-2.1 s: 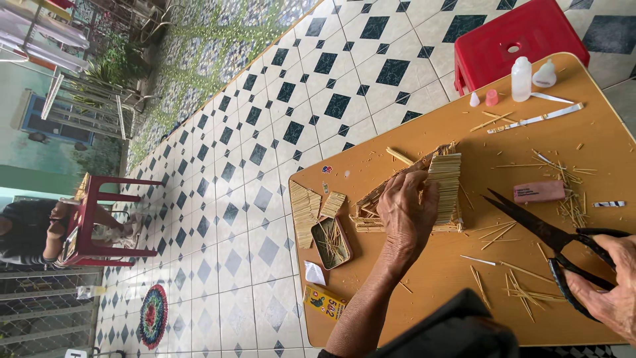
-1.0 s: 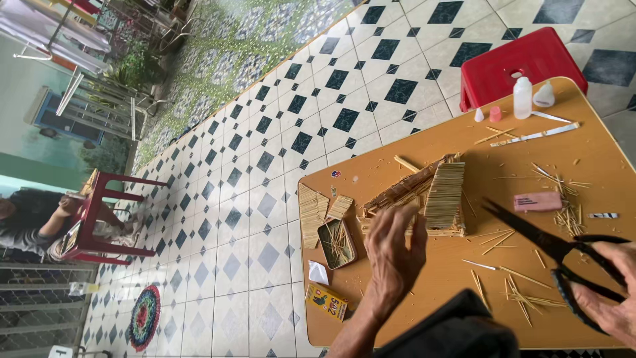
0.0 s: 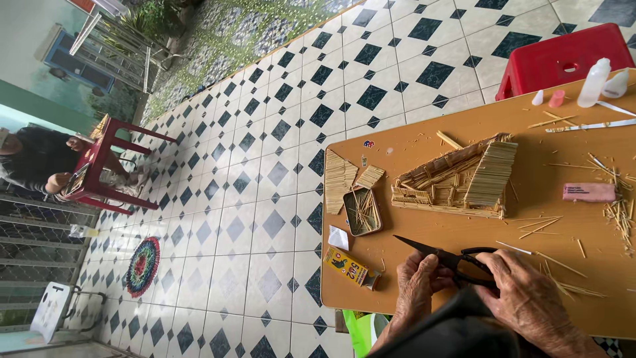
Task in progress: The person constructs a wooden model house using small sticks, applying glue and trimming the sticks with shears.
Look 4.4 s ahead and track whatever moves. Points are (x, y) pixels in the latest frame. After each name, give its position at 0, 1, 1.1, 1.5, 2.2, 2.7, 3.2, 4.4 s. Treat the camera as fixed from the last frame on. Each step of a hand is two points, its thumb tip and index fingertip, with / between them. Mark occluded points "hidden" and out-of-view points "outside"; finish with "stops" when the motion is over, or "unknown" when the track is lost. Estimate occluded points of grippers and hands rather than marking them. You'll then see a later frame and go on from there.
black metal shears: (450, 261) (456, 249) (454, 249) (453, 250) (459, 249) (611, 161) (606, 164) (448, 213)
pink packet: (588, 192) (588, 192) (588, 192) (588, 192) (588, 192) (588, 192) (588, 192) (561, 176)
left hand: (434, 256)/(440, 261) (443, 266)/(442, 253) (443, 264)/(441, 253) (443, 262)/(439, 255) (434, 258)/(437, 258) (484, 263)/(494, 262) (608, 210)/(567, 175) (466, 204)/(475, 220)
right hand: (476, 286)/(475, 258) (478, 274)/(485, 246) (490, 270)/(484, 245) (471, 271)/(481, 244) (490, 268)/(488, 243) (629, 188)/outside (632, 205)/outside (552, 173)/(579, 171)

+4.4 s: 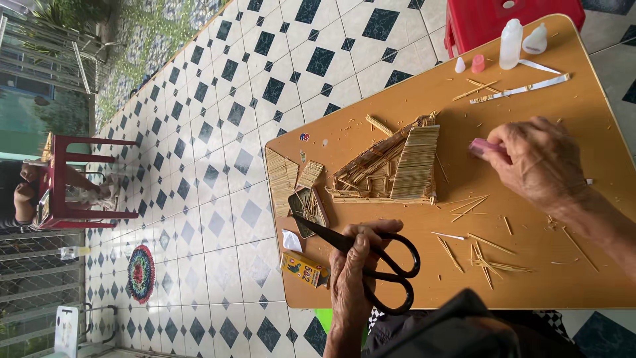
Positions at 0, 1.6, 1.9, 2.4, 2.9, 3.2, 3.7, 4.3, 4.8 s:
black metal shears: (350, 246) (347, 259) (346, 242) (349, 238) (348, 237) (348, 236) (350, 247) stops
pink packet: (489, 150) (591, 205) (593, 204) (593, 204) hidden hidden hidden hidden hidden
thin wooden stick: (491, 244) (491, 244) (491, 244) (491, 244) (462, 230) (443, 229) (400, 236) (391, 236) (396, 231)
left hand: (364, 237)/(379, 248) (349, 257)/(334, 237) (348, 244)/(329, 225) (345, 237)/(332, 223) (343, 237)/(332, 225) (343, 236)/(333, 227) (379, 262)/(377, 246) (391, 242)/(391, 247) (394, 237)/(394, 244)
right hand: (478, 150)/(502, 146) (600, 205)/(598, 202) (513, 244)/(514, 239) (504, 232)/(508, 251) (484, 231)/(473, 243) (455, 231)/(452, 225) (407, 240)/(407, 234) (408, 241)/(410, 236) (420, 235)/(423, 237)

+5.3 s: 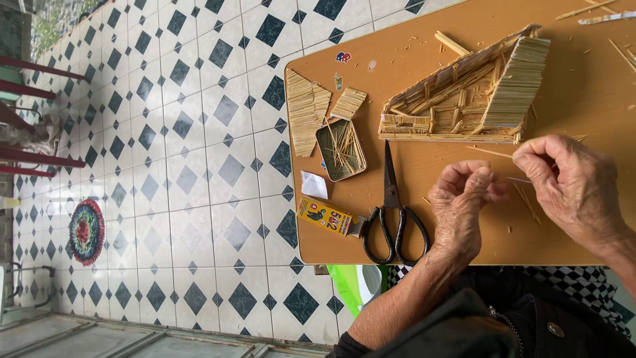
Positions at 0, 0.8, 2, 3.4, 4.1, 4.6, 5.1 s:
thin wooden stick: (492, 152) (490, 128) (481, 126) (483, 131) (496, 154) (489, 145) (482, 139)
left hand: (487, 169)/(483, 169) (457, 155)/(455, 143) (452, 156)/(452, 147) (457, 154)/(457, 144) (488, 157)/(490, 154) (475, 142)/(486, 143) (462, 143)/(462, 127)
right hand: (522, 152)/(525, 158) (538, 125)/(532, 138) (525, 124)/(522, 139) (514, 125)/(522, 137) (521, 144)/(529, 148) (528, 132)/(532, 141) (526, 123)/(532, 132)

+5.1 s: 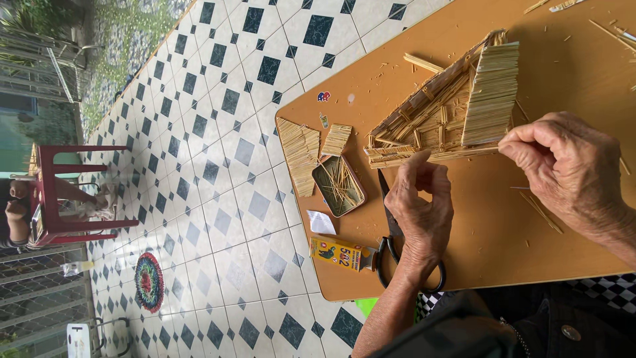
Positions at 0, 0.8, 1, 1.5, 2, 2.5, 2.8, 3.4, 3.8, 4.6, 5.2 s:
thin wooden stick: (471, 150) (468, 147) (468, 146) (467, 147) (466, 146) (466, 147) (466, 146) (466, 146) (465, 145) (479, 154) (463, 196)
left hand: (437, 170)/(431, 156) (445, 158)/(438, 143) (446, 155)/(438, 138) (444, 152)/(441, 140) (443, 150)/(441, 140) (443, 149)/(440, 138) (443, 150)/(445, 141) (445, 149)/(447, 140) (445, 148)/(446, 139) (448, 174)/(433, 164) (476, 194)/(477, 192)
right hand: (501, 136)/(510, 144) (502, 131)/(510, 147) (499, 131)/(508, 147) (499, 134)/(505, 146) (498, 132)/(507, 147) (499, 131)/(506, 148) (499, 134)/(505, 149) (498, 134)/(504, 147) (495, 135)/(504, 143) (506, 142)/(513, 154) (494, 185)/(499, 205)

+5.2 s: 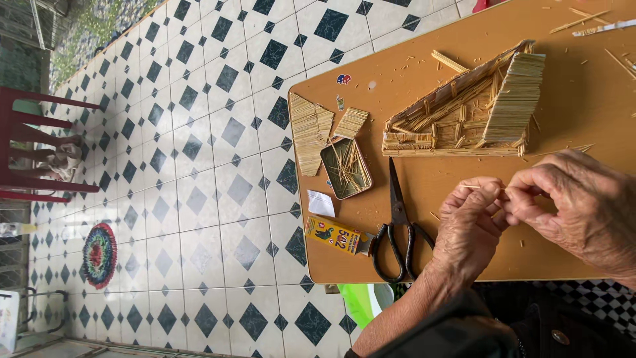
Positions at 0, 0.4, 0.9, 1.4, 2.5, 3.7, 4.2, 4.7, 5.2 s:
thin wooden stick: (484, 187) (483, 182) hidden hidden (461, 146) stops
left hand: (494, 188)/(495, 186) (484, 192)/(496, 189) (477, 223)/(480, 221) (473, 222)/(477, 222) (469, 218)/(474, 218) (472, 211)/(474, 210) (461, 205)/(464, 203) (458, 200)/(461, 197) (461, 178)/(459, 168)
right hand: (518, 178)/(522, 196) (507, 162)/(515, 175) (481, 121)/(503, 131) (479, 124)/(499, 134) (478, 127)/(494, 135) (484, 138)/(494, 142) (482, 126)/(499, 139) (482, 124)/(499, 141) (483, 120)/(500, 141)

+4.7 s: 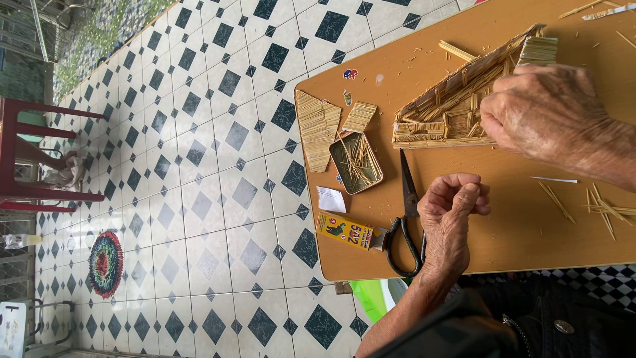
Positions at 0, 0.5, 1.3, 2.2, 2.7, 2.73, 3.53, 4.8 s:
left hand: (472, 185)/(475, 182) (475, 162)/(472, 152) (478, 158)/(479, 153) (476, 158)/(477, 153) (477, 157)/(477, 152) (477, 157)/(477, 152) (478, 158)/(477, 152) (491, 150)/(484, 124)
right hand: (494, 108)/(512, 124) (494, 103)/(513, 123) (501, 103)/(512, 120) (488, 104)/(512, 122) (488, 106)/(510, 117) (488, 106)/(510, 117) (495, 101)/(512, 117) (494, 91)/(515, 99)

